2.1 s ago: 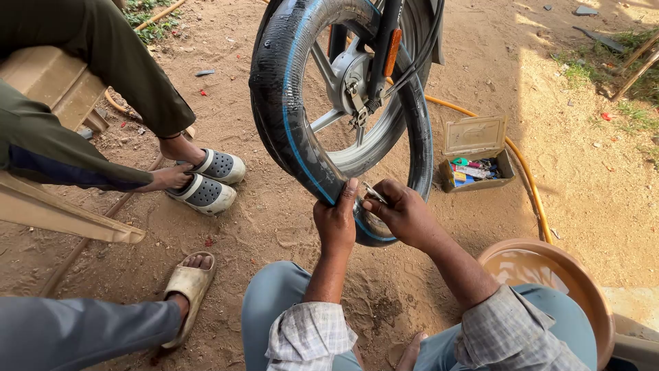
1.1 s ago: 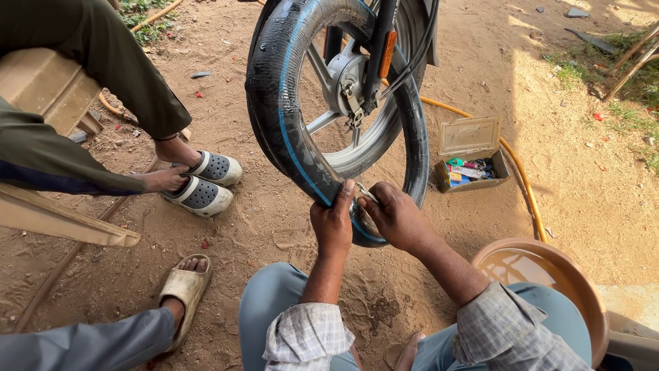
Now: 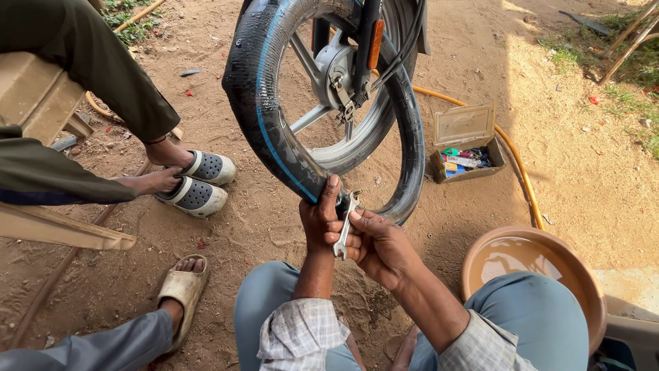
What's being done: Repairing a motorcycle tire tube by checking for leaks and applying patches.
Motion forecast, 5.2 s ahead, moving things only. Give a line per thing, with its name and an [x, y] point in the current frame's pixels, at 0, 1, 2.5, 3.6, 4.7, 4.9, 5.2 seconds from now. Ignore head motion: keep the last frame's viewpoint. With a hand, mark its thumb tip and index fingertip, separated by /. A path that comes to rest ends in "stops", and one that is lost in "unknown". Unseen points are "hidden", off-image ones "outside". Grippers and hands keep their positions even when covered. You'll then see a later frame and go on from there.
small silver wrench: [346, 227] [376, 209] [346, 160] [367, 189] hidden hidden [520, 219]
right hand: [359, 211]/[347, 216] [393, 222]/[389, 224] [343, 161]/[344, 149] [355, 203]/[362, 198] [524, 261]/[531, 264] [523, 263]/[529, 264] [507, 222]/[508, 232]

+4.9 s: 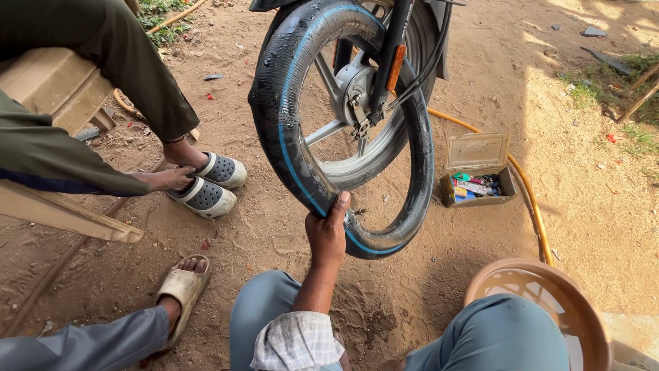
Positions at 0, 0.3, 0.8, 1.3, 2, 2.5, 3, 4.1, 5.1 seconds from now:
small silver wrench: hidden [528, 244] [375, 196] [373, 194] [372, 203] stops
right hand: [529, 288]/[535, 290] [514, 245]/[515, 256] [360, 202]/[363, 204] [360, 199]/[360, 198] [359, 209]/[372, 216] [357, 215]/[366, 211] [359, 217]/[361, 209] [362, 211]/[365, 210] [359, 217]/[363, 211]

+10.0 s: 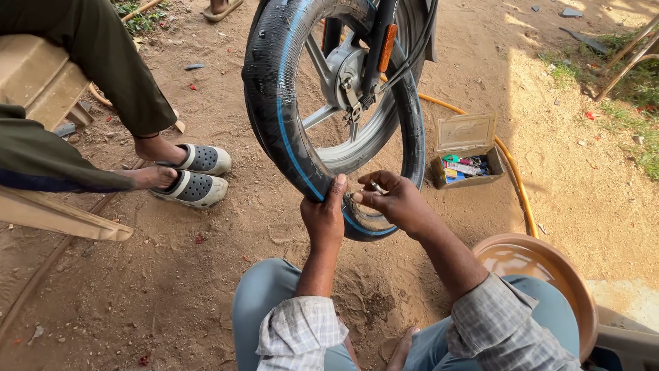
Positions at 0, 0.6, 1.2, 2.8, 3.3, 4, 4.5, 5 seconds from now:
black inner tube with blue stripe: [298, 158] [299, 159] [296, 157] hidden hidden [325, 218] [276, 171] [242, 203]
small silver wrench: [376, 187] [375, 187] [380, 184] outside outside hidden hidden hidden
right hand: [358, 196]/[360, 184] [360, 194]/[362, 195] [364, 195]/[363, 188] outside outside outside [390, 225]/[386, 213] [440, 206]/[439, 202]

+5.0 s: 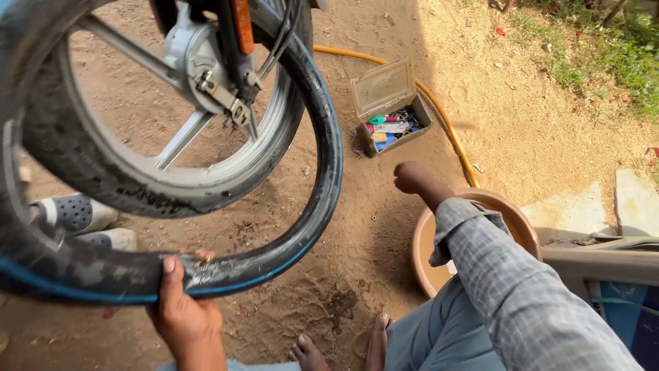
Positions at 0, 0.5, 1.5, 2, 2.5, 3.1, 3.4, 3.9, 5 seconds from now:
black inner tube with blue stripe: [113, 278] [272, 274] [270, 270] [275, 267] [247, 260] [130, 235] [146, 232] [159, 226] [157, 229]
small toolbox with hinged lid: [391, 115] [391, 115] [434, 156] [437, 167] stops
thin metal rod tool: hidden hidden hidden hidden hidden [415, 192] [314, 234] [301, 234] [295, 236]
left hand: [167, 262]/[167, 252] [138, 298]/[165, 280] [91, 267]/[127, 262] [125, 290]/[155, 272] [174, 250]/[182, 244] [184, 243]/[207, 221] [200, 249]/[228, 226] [209, 241]/[243, 221] [211, 243]/[243, 227]
right hand: [395, 179]/[393, 174] [428, 158]/[421, 149] [440, 178]/[447, 180] [438, 184]/[441, 183] [466, 164]/[468, 171] [393, 202]/[389, 199] [286, 245]/[275, 244] [270, 246]/[268, 245] [266, 247]/[259, 244]

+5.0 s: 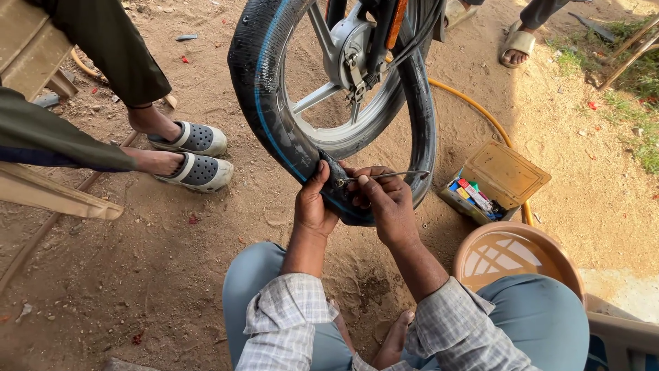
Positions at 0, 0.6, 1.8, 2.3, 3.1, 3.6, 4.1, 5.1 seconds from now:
black inner tube with blue stripe: [283, 144] [283, 145] [306, 145] [301, 147] [285, 145] [285, 147] [281, 142] [285, 149]
thin metal rod tool: [387, 175] [387, 173] [382, 156] [383, 171] [382, 186] [382, 187] [382, 188] [459, 190]
left hand: [321, 164]/[341, 164] [325, 164]/[337, 163] [339, 166]/[341, 167] [333, 162]/[336, 162] [322, 162]/[324, 159] [323, 162]/[328, 161] [321, 161]/[325, 158] [324, 168]/[321, 159]
right hand: [362, 178]/[354, 176] [363, 177]/[356, 175] [356, 175]/[355, 173] [351, 182]/[348, 178] [352, 188]/[350, 180] [352, 186]/[350, 183] [352, 185]/[350, 185] [458, 186]/[445, 193]

